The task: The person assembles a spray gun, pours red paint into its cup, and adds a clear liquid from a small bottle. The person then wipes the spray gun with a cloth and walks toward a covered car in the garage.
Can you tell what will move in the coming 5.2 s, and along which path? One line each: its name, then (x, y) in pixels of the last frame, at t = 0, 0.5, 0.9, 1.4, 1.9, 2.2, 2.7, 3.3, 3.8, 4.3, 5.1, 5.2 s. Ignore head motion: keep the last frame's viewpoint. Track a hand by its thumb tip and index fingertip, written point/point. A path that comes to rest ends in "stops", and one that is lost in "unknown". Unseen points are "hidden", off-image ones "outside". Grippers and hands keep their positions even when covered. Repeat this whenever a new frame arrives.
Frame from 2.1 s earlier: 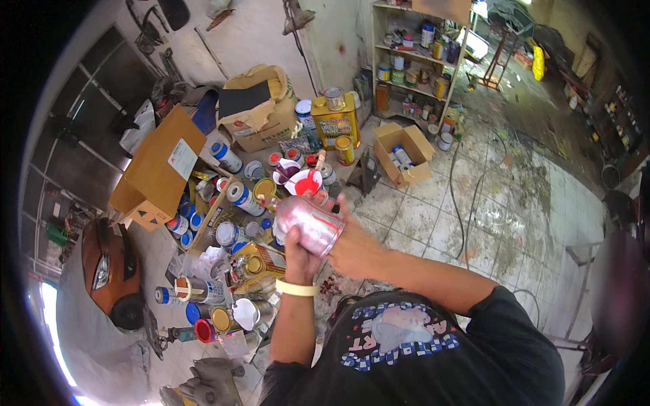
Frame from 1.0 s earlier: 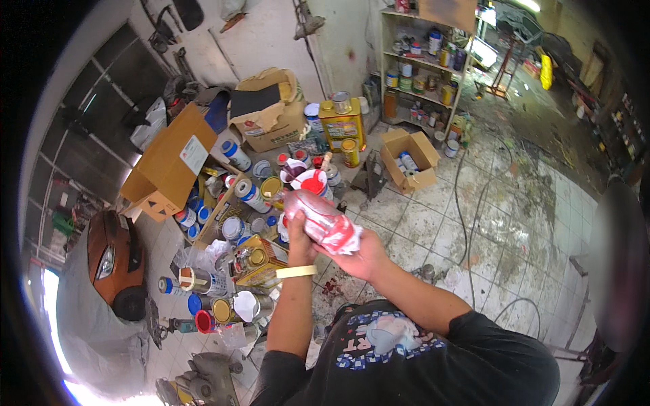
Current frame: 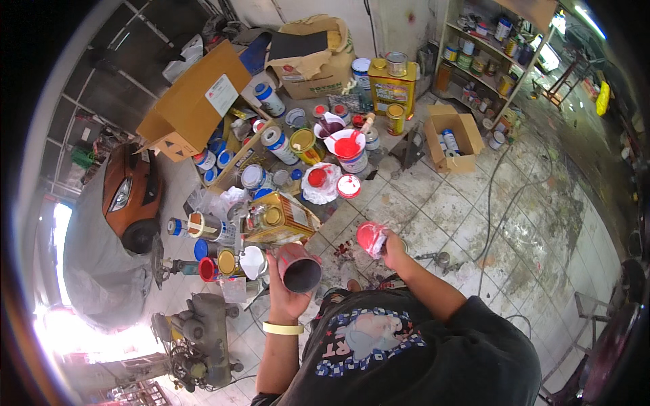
metal spray gun paint cup: (298, 268) (300, 280) (294, 274) (333, 248) (370, 222) (375, 218) (339, 222) (394, 206) (429, 174) (396, 223) (424, 170) (427, 166)
white rag with red stains: (372, 239) (318, 170) (320, 179) stops
silver spray gun body: (245, 223) (245, 223) (245, 223) (245, 223) (245, 223) (242, 217) (237, 200) (326, 198) (342, 202) (358, 203) stops
left hand: (265, 255)/(297, 248) (273, 267)/(301, 262) (271, 262)/(301, 259) (310, 223)/(339, 234) (238, 229)/(228, 235) (242, 224)/(240, 235) (249, 217)/(253, 214) (329, 225)/(327, 216) (343, 228)/(344, 220) (362, 237)/(350, 211) (357, 241)/(351, 220) (357, 241)/(352, 221)
right hand: (383, 229)/(376, 229) (320, 179)/(323, 174) (318, 201)/(321, 188) (336, 216)/(328, 223) (376, 197)/(360, 201) (383, 192)/(366, 197) (341, 200)/(343, 185) (376, 205)/(377, 191) (403, 213)/(396, 205) (401, 195)/(404, 181) (406, 200)/(403, 189) (407, 200)/(403, 190)

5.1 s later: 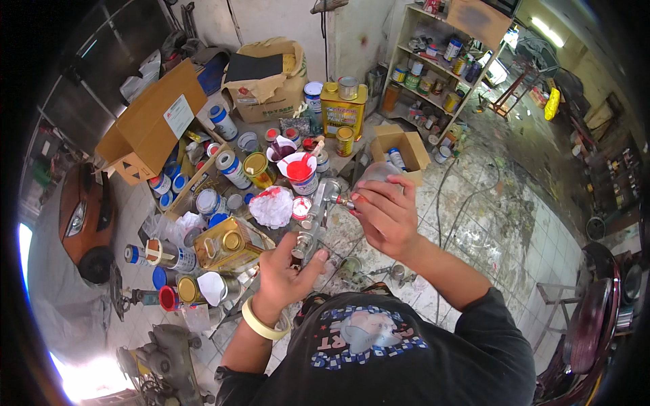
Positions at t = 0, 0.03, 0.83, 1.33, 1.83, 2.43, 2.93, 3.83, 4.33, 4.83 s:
metal spray gun paint cup: (377, 183) (379, 179) (363, 249) (341, 244) (386, 238) (378, 241) (343, 221) (335, 189) (362, 193) (354, 323)
silver spray gun body: (315, 218) (315, 216) (328, 214) (309, 215) (337, 230) (329, 241) (306, 242) (305, 248) (299, 241) (323, 259)
left hand: (319, 253)/(311, 234) (319, 253)/(312, 235) (306, 250)/(310, 230) (318, 225)/(313, 211) (357, 250)/(340, 231) (346, 257)/(324, 227) (327, 251)/(307, 237) (318, 255)/(305, 238) (308, 257)/(316, 253) (319, 280)/(333, 263)
right hand: (361, 211)/(358, 201) (362, 211)/(359, 201) (359, 197)/(352, 202) (346, 198)/(334, 196) (354, 236)/(354, 217) (346, 262)/(348, 225) (329, 254)/(345, 200) (346, 187)/(353, 162) (363, 240)/(383, 161) (366, 325)/(360, 340)

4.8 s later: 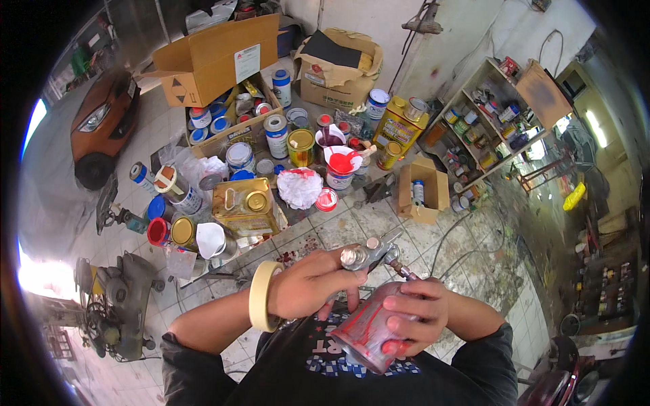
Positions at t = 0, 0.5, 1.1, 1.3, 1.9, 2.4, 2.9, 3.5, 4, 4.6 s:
metal spray gun paint cup: (376, 327) (409, 315) (385, 336) (408, 322) (460, 282) (459, 223) (444, 210) (405, 214) (394, 225) (460, 221)
silver spray gun body: (370, 256) (372, 264) (373, 263) (377, 262) (380, 261) (380, 258) (353, 253) (333, 259) (316, 266) (327, 244)
left hand: (362, 274)/(370, 263) (352, 309)/(374, 246) (359, 306)/(366, 291) (362, 308)/(383, 262) (367, 301)/(378, 246) (359, 285)/(357, 272) (345, 281)/(356, 265) (326, 271)/(330, 264) (323, 276)/(328, 261) (324, 272)/(336, 261)
right hand: (383, 332)/(380, 344) (420, 320)/(439, 317) (392, 340)/(389, 353) (422, 328)/(427, 325) (480, 304)/(478, 248) (497, 242)/(476, 202) (465, 222)/(439, 193) (431, 210)/(399, 202) (421, 224)/(387, 212) (481, 257)/(463, 199)

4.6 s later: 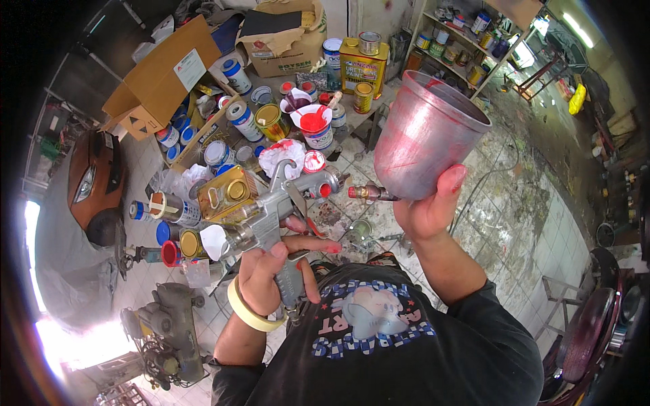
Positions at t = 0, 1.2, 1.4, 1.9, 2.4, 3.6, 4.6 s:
metal spray gun paint cup: (427, 137) (362, 188) (366, 218) (372, 236) (376, 184) (377, 169) (351, 208)
silver spray gun body: (276, 211) (307, 198) (318, 199) (302, 199) (304, 196) (299, 198) (306, 208)
left hand: (276, 241)/(298, 225) (317, 221)/(314, 215) (323, 220)/(321, 212) (298, 212)/(314, 221) (299, 206)/(319, 224) (307, 219)/(316, 233) (327, 247)/(317, 236)
right hand: (463, 174)/(428, 111) (365, 213)/(353, 177) (378, 191)/(348, 183) (367, 195)/(356, 194) (360, 209)/(352, 198) (357, 200)/(350, 186) (350, 194)/(346, 173)

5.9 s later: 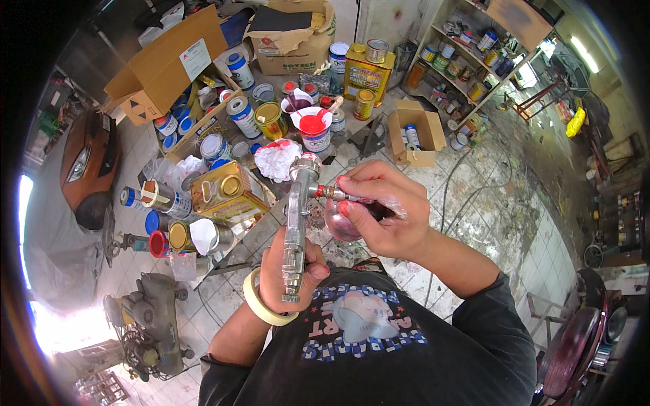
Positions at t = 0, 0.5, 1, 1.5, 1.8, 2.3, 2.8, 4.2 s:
metal spray gun paint cup: (346, 218) (347, 229) (346, 236) (346, 244) (341, 248) (360, 172) (344, 228) (376, 227)
silver spray gun body: (298, 218) (296, 220) (295, 220) (296, 224) (296, 225) (294, 227) (292, 230) (307, 225)
left hand: (326, 270)/(304, 252) (332, 273)/(302, 252) (335, 274)/(301, 248) (334, 275)/(306, 253) (331, 279)/(300, 256) (316, 288)/(297, 260) (325, 286)/(299, 258) (330, 261)/(322, 236)
right hand: (347, 206)/(341, 186) (344, 205)/(341, 184) (341, 204)/(334, 181) (338, 204)/(331, 182) (337, 207)/(332, 185) (343, 209)/(340, 202) (337, 211)/(333, 191) (342, 216)/(335, 192)

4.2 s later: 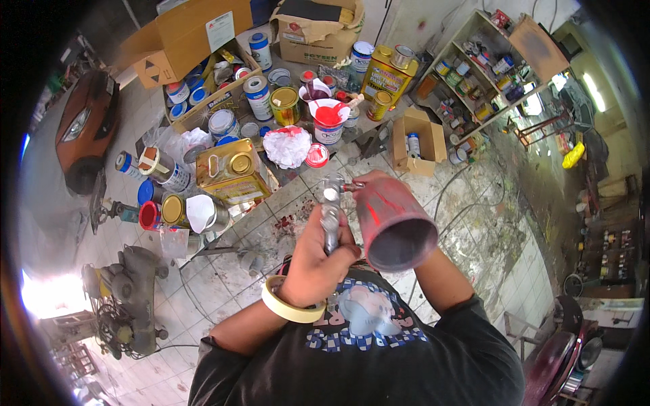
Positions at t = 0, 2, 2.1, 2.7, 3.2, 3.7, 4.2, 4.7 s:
metal spray gun paint cup: (394, 223) (363, 183) (364, 179) (411, 161) (433, 185) (373, 262) (373, 278) (435, 240)
silver spray gun body: (331, 211) (310, 217) (311, 218) (274, 192) (304, 196) (325, 207) (342, 223) (349, 223)
left hand: (350, 251)/(345, 224) (327, 246)/(313, 233) (330, 253)/(316, 236) (250, 217)/(291, 220) (290, 232)/(319, 216) (322, 245)/(329, 239) (336, 275)/(337, 255) (351, 271)/(348, 251)
right hand: (362, 209)/(358, 184) (358, 214)/(376, 156) (374, 194)/(377, 151) (471, 168)/(420, 127) (461, 249)/(442, 139) (366, 282)/(381, 284) (379, 299)/(380, 301) (421, 268)/(458, 183)

